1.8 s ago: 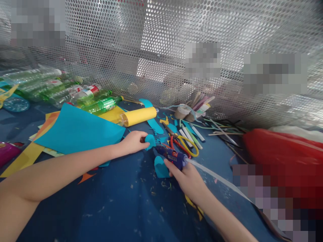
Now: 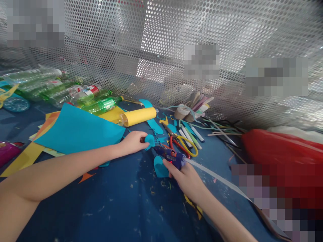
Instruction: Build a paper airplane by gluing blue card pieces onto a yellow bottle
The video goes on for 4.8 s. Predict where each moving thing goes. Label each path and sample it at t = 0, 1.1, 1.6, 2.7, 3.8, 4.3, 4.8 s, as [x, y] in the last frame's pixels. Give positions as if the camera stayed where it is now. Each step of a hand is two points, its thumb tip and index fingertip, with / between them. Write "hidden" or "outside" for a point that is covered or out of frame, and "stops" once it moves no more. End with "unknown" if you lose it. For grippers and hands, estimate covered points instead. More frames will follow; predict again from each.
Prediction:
dark blue hot glue gun: [172, 157] [169, 157] [175, 155] [206, 144] [207, 157] stops
short blue card fin: [160, 167] [160, 167] [160, 167] [160, 167] [163, 174] [158, 153] [159, 154]
left hand: [149, 144]/[147, 146] [149, 144]/[147, 146] [149, 144]/[148, 146] [148, 143]/[144, 145] [149, 143]/[143, 145] [148, 143]/[142, 145] [146, 150]/[142, 150]
right hand: [164, 158]/[172, 174] [162, 160]/[168, 173] [167, 157]/[173, 172] [216, 136]/[205, 140] [166, 166]/[162, 164] [162, 151]/[162, 146] [160, 151]/[162, 149]

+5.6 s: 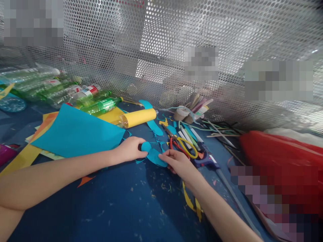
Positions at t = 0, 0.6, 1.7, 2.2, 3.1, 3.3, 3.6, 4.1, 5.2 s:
long rounded blue card piece: [146, 148] [146, 148] [147, 150] [149, 151] [159, 145] [166, 144] [160, 146] [157, 146] [156, 151]
short blue card fin: [156, 158] [156, 158] [155, 160] [156, 162] [162, 157] [165, 154] [159, 157] [155, 154] [156, 153]
left hand: [147, 153]/[144, 153] [146, 152]/[145, 153] [149, 157]/[150, 149] [149, 157]/[151, 148] [149, 150]/[150, 135] [148, 143]/[146, 148] [155, 151]/[153, 136] [154, 149]/[155, 147] [155, 149]/[156, 147]
right hand: [159, 154]/[164, 159] [158, 154]/[163, 159] [156, 155]/[161, 159] [156, 153]/[157, 154] [163, 148]/[164, 148] [169, 144]/[169, 144] [165, 147]/[165, 146] [163, 151]/[165, 148] [161, 153]/[160, 149]

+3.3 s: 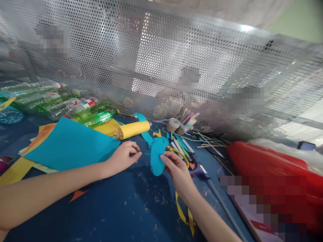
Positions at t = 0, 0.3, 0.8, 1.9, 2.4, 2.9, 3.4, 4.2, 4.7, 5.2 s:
long rounded blue card piece: [158, 155] [153, 157] [150, 157] [149, 162] [150, 164] [149, 164] [148, 165] stops
short blue card fin: [157, 165] [152, 168] [148, 165] [149, 164] [152, 162] [148, 172] stops
left hand: [142, 154]/[140, 159] [148, 161]/[146, 148] [147, 160]/[148, 158] [148, 160]/[149, 158] [148, 159]/[149, 157] [146, 161]/[148, 161] [146, 163]/[146, 157] [146, 163]/[146, 159] [148, 165]/[146, 159] [147, 160]/[149, 162]
right hand: [161, 155]/[162, 154] [157, 157]/[158, 157] [156, 162]/[158, 159] [153, 163]/[153, 160] [157, 161]/[153, 157] [153, 163]/[152, 158] [152, 163]/[153, 158] [152, 163]/[153, 160] stops

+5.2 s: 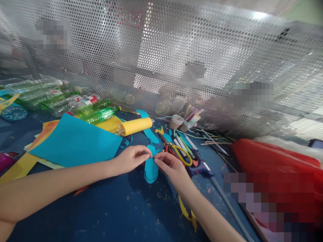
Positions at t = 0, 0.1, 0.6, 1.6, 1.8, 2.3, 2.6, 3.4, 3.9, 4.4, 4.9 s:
long rounded blue card piece: [151, 163] [151, 163] [153, 162] [148, 165] [146, 158] [146, 152] [148, 153] [151, 157] [152, 157] [144, 138] [144, 138]
short blue card fin: [151, 170] [154, 165] [158, 154] [151, 154] [144, 151] [142, 154] [142, 158] [148, 165] [155, 166] [152, 138] [151, 137]
red and yellow handled scissors: [174, 149] [174, 149] [174, 149] [174, 149] [174, 149] [172, 150] [172, 149] [171, 157] [173, 156] [169, 158] [162, 163]
left hand: [150, 157]/[152, 158] [148, 153]/[152, 157] [151, 155]/[152, 157] [150, 161]/[152, 156] [148, 155]/[149, 153] [147, 156]/[146, 151] [148, 158]/[148, 154] [150, 164]/[149, 155] [150, 163]/[155, 155] [143, 136]/[141, 132] [144, 136]/[140, 134]
right hand: [155, 159]/[155, 158] [157, 157]/[155, 157] [156, 158]/[154, 157] [156, 158]/[154, 158] [165, 150]/[159, 152] [175, 156]/[177, 153] [177, 155]/[179, 153] [156, 160]/[165, 160] [159, 157]/[164, 158] [167, 153]/[165, 169] [158, 160]/[161, 177]

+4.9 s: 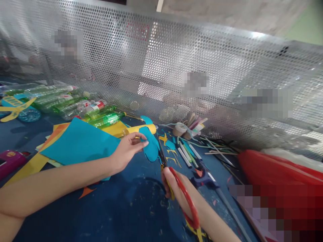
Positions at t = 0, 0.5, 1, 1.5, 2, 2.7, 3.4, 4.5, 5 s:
long rounded blue card piece: [149, 144] [150, 144] [150, 145] [150, 145] [150, 146] [149, 146] [150, 145] [151, 157] [162, 167]
short blue card fin: [155, 143] [155, 144] [155, 144] [155, 144] [156, 145] [157, 144] [157, 145] [150, 157] [172, 160]
red and yellow handled scissors: [167, 169] [166, 170] [165, 169] [165, 168] [165, 168] [165, 169] [176, 161] [167, 163] [177, 171]
left hand: [149, 142]/[146, 140] [150, 143]/[146, 141] [150, 143]/[146, 141] [150, 142]/[146, 140] [149, 141]/[146, 138] [149, 142]/[147, 140] [151, 147]/[147, 143] [150, 158]/[149, 150] [149, 148]/[150, 134]
right hand: [163, 167]/[165, 185] [161, 168]/[166, 187] [161, 168]/[167, 187] [161, 167]/[167, 186] [161, 167]/[170, 185] [159, 168]/[171, 185] [170, 160]/[169, 170] [168, 163]/[171, 157] [168, 163]/[166, 161]

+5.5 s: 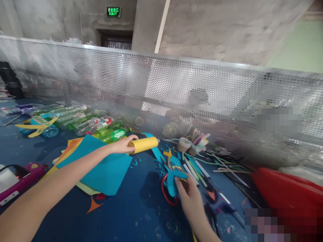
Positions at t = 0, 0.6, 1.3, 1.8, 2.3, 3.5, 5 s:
long rounded blue card piece: [172, 183] [169, 189] [181, 174] [180, 173] [179, 170] [180, 161] [162, 183]
short blue card fin: [181, 175] [174, 178] [184, 183] [184, 182] [180, 181] [178, 166] hidden
yellow-wrapped bottle with blue wings: [144, 145] [152, 146] [153, 158] [152, 171] [149, 179] [148, 183] [144, 176]
left hand: [135, 150]/[138, 140] [144, 152]/[141, 145] [150, 176]/[147, 159] [148, 193]/[161, 176] [149, 199]/[160, 178] [151, 202]/[160, 182] [160, 173]/[158, 174]
right hand: [175, 177]/[175, 175] [169, 181]/[167, 179] [185, 175]/[182, 167] [183, 179]/[181, 170] [182, 176]/[181, 171] [178, 162]/[179, 161] [211, 196]/[216, 194]

